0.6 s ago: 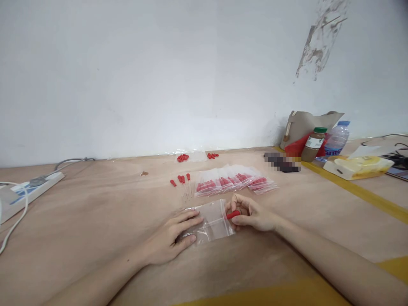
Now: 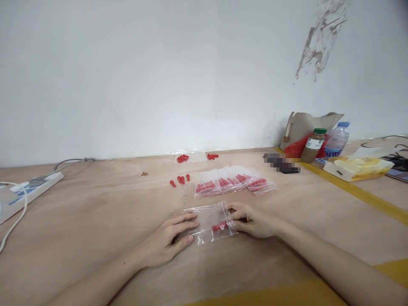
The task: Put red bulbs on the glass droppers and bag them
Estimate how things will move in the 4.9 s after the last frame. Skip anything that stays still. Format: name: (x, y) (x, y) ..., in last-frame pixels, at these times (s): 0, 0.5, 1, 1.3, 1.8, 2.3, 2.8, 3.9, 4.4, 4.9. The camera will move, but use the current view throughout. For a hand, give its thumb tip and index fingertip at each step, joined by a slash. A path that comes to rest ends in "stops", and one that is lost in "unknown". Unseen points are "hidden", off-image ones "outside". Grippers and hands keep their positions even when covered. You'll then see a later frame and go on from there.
glass dropper with red bulb: (189, 184) (189, 184) (217, 181) (239, 178) (239, 194) (242, 196) (222, 214) (211, 220) hidden hidden
clear zip bag: (209, 224) (209, 221) (205, 221) (208, 220) (208, 220) (208, 219) (207, 218) (211, 220) (201, 224) (204, 225)
left hand: (191, 238)/(202, 224) (189, 234)/(199, 222) (188, 231)/(198, 222) (187, 234)/(198, 222) (187, 234)/(199, 221) (187, 234)/(198, 221) (189, 233)/(197, 214) (190, 235)/(201, 220) stops
right hand: (232, 224)/(227, 229) (201, 182)/(201, 179) unknown

